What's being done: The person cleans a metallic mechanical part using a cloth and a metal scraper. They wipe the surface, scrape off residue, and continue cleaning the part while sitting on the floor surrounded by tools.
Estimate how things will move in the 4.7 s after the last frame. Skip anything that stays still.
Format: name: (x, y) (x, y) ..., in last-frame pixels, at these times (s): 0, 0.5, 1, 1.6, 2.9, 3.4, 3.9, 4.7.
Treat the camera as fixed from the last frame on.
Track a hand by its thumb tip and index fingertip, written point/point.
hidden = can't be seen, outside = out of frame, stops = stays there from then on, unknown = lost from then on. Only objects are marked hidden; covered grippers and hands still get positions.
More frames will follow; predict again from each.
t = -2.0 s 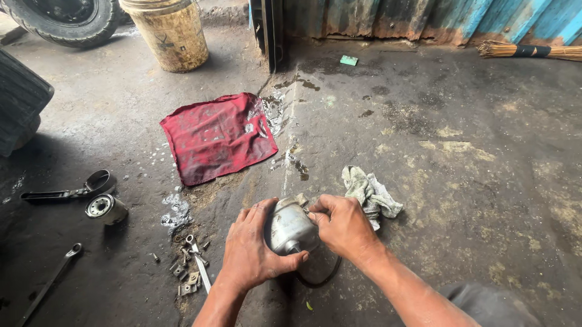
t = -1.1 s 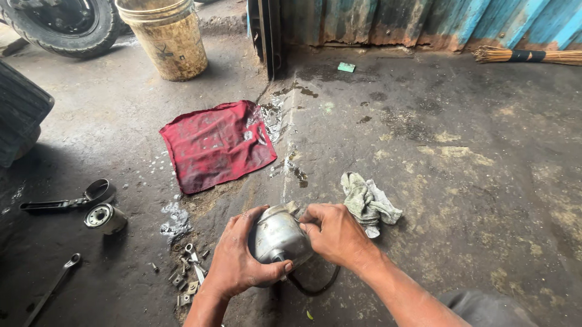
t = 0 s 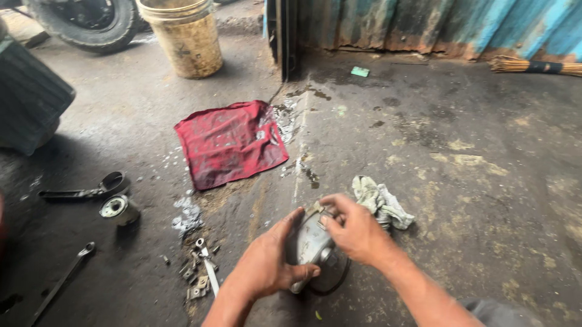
left hand: (318, 274)/(299, 207) (328, 265)/(298, 205) (328, 266)/(298, 205) (329, 264)/(298, 204) (327, 268)/(304, 241) (319, 261)/(304, 235) (320, 262)/(307, 239) (324, 266)/(299, 236)
right hand: (324, 220)/(321, 206) (315, 211)/(315, 208) (314, 216)/(316, 212) (309, 224)/(312, 221) (314, 205)/(312, 196) (297, 241)/(293, 229) (306, 218)/(302, 207) (309, 211)/(305, 204)

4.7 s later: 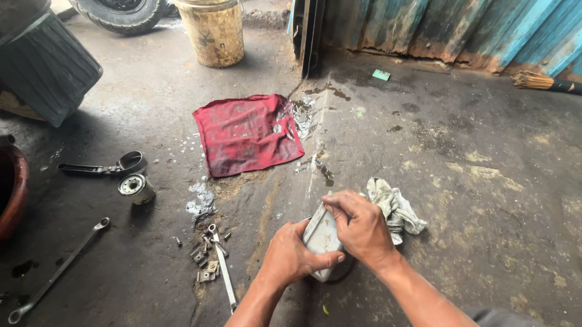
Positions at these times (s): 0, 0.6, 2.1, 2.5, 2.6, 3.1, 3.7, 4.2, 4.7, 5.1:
left hand: (340, 260)/(315, 230) (338, 259)/(319, 238) (340, 257)/(322, 234) (337, 255)/(312, 214) (337, 255)/(312, 210) (337, 253)/(310, 205) (342, 252)/(315, 209) stops
right hand: (330, 205)/(327, 198) (342, 202)/(335, 195) (341, 203)/(332, 195) (578, 149)/outside (578, 152)/outside (341, 207)/(342, 200) (335, 213)/(336, 206) (334, 214)/(334, 209) stops

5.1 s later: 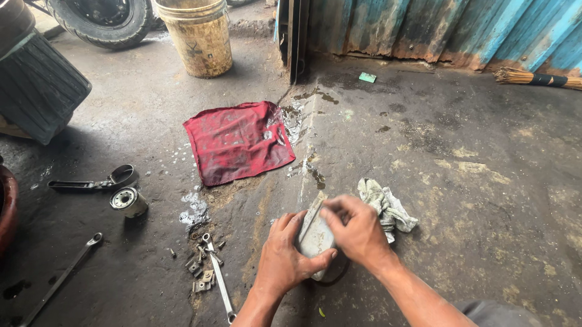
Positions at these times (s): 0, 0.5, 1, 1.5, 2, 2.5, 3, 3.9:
left hand: (331, 255)/(304, 214) (327, 256)/(306, 213) (329, 258)/(305, 214) (331, 258)/(305, 214) (329, 257)/(304, 212) (304, 232)/(306, 221) stops
right hand: (322, 217)/(323, 213) (317, 219)/(321, 213) (319, 220)/(322, 214) (319, 222)/(323, 215) (326, 235)/(327, 231) (327, 240)/(329, 233) (326, 242)/(329, 239) (337, 242)/(339, 234)

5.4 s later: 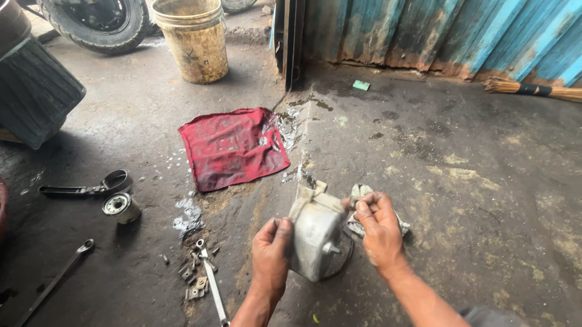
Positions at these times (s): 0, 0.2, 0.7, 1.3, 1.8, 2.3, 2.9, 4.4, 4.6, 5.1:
small metal scraper: (354, 203) (341, 210) hidden hidden hidden hidden hidden hidden hidden hidden
left hand: (288, 221)/(296, 232) (288, 224)/(293, 239) (318, 235)/(308, 210) (311, 240)/(306, 220) (309, 235)/(304, 215) (308, 237)/(305, 217) (308, 237)/(305, 216) (308, 240)/(304, 218) (306, 239)/(302, 217) (304, 233)/(301, 210)
right hand: (359, 204)/(357, 204) (341, 209)/(339, 209) (334, 224)/(334, 221) (330, 221)/(329, 212) (332, 227)/(330, 222) (332, 226)/(331, 218) (330, 230)/(329, 222) (333, 235)/(334, 227) (332, 236)/(332, 229) (328, 230)/(329, 222)

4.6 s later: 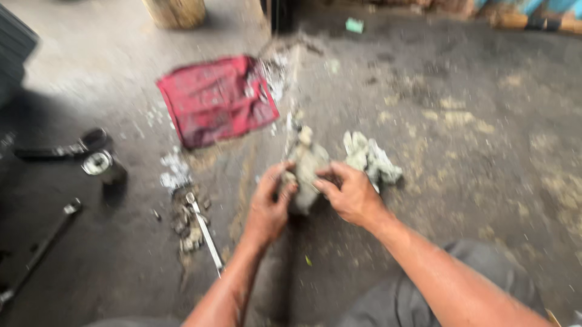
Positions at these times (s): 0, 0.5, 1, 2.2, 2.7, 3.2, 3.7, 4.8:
right hand: (321, 181)/(322, 174) (318, 175)/(319, 167) (319, 178)/(321, 171) (325, 187)/(327, 182) (324, 191)/(326, 187) (325, 188)/(325, 184) stops

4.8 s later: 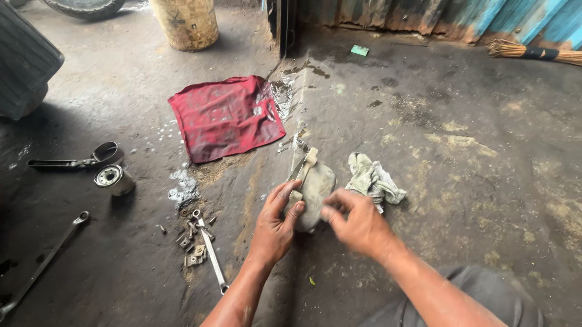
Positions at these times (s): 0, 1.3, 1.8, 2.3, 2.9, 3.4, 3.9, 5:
small metal scraper: hidden (347, 173) (311, 180) hidden hidden hidden hidden hidden
left hand: (303, 203)/(300, 180) (303, 203)/(293, 175) (293, 201)/(294, 176) (290, 197)/(295, 177) stops
right hand: (328, 206)/(331, 200) (334, 179)/(334, 173) (308, 183)/(312, 174) (308, 183)/(310, 180) (306, 188)/(310, 183) (307, 190)/(310, 185) (307, 192)/(310, 187) (309, 179)/(312, 175)

